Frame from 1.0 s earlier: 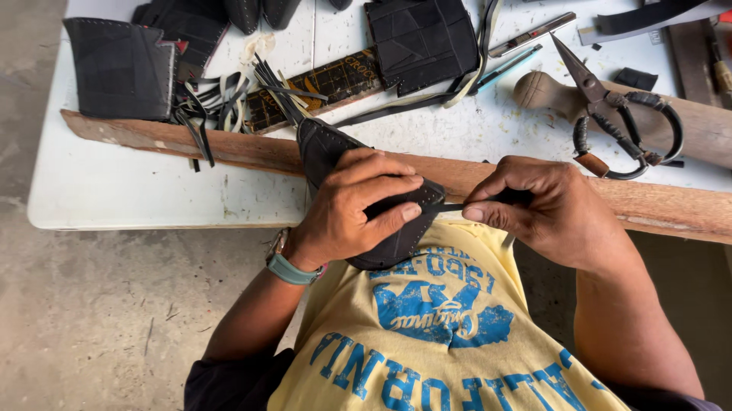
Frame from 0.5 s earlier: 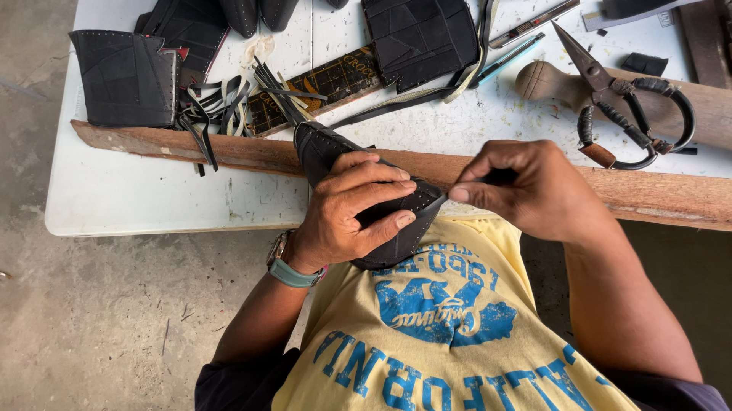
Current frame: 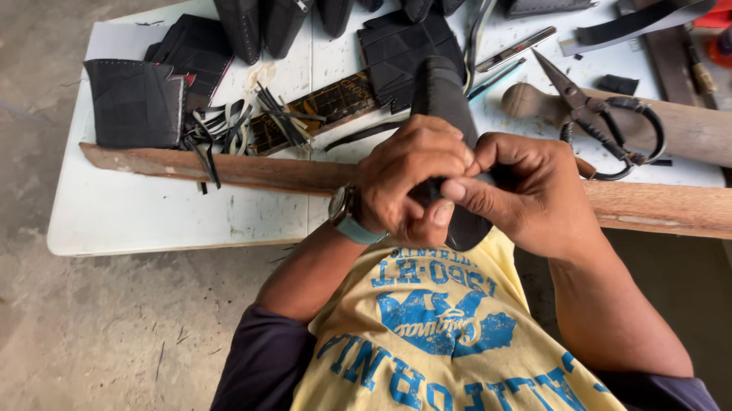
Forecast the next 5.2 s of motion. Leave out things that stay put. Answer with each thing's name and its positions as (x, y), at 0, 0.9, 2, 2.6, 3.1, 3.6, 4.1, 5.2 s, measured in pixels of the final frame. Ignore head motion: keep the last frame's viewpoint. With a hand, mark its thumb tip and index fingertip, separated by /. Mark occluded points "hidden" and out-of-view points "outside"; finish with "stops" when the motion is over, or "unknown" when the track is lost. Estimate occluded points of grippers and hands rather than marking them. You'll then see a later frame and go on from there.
black stitched rubber pouch: (448, 148) (406, 148) (405, 144) (420, 151) (413, 101) (385, 70) (385, 73) (398, 85)
large scissors with wrapped handles: (589, 112) (589, 112) (589, 112) (563, 104) (564, 116) (566, 154) (501, 169) (480, 180)
thin black rubber strip: (426, 208) (414, 210) (439, 157) (443, 141) (432, 141) (404, 110) (423, 115) (424, 109)
left hand: (446, 201)/(451, 167) (405, 229)/(392, 186) (393, 162)/(397, 141) (423, 202)/(410, 120) (425, 172)/(406, 118) (409, 142)/(369, 86) (407, 156)/(382, 103) (420, 140)/(385, 90)
right hand: (452, 192)/(461, 190) (443, 198)/(457, 201) (449, 164)/(463, 154) (592, 140)/(612, 113) (573, 150)/(591, 127) (539, 155)/(564, 150) (504, 192)/(519, 167) (487, 205)/(505, 178)

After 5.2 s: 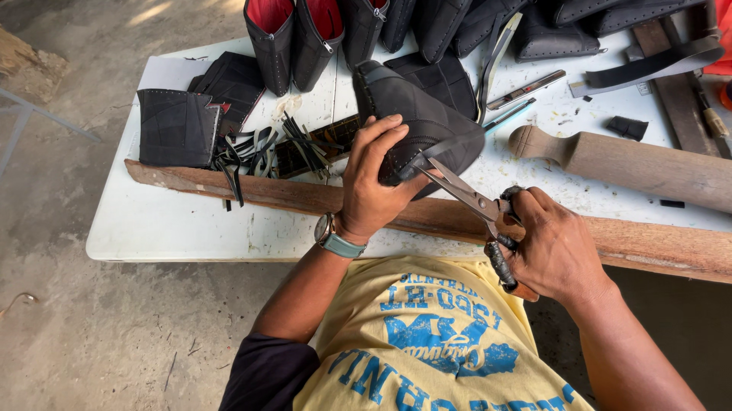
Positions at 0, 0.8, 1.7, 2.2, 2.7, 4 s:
black stitched rubber pouch: (417, 126) (397, 124) (402, 190) (379, 204) (382, 255) (396, 243)
large scissors with wrapped handles: (492, 213) (492, 217) (512, 171) (505, 137) (511, 143) (544, 115)
thin black rubber strip: (440, 147) (442, 141) (440, 190) (456, 132) (454, 173) (454, 173)
left hand: (436, 174)/(406, 129) (432, 173)/(401, 130) (406, 242)/(392, 181) (379, 240)/(363, 179) (395, 268)/(400, 244) (431, 259)/(421, 218)
right hand: (500, 239)/(517, 214) (493, 231)/(520, 240) (492, 224)/(505, 203) (491, 168)/(511, 152) (529, 170)/(526, 139) (515, 173)/(480, 143)

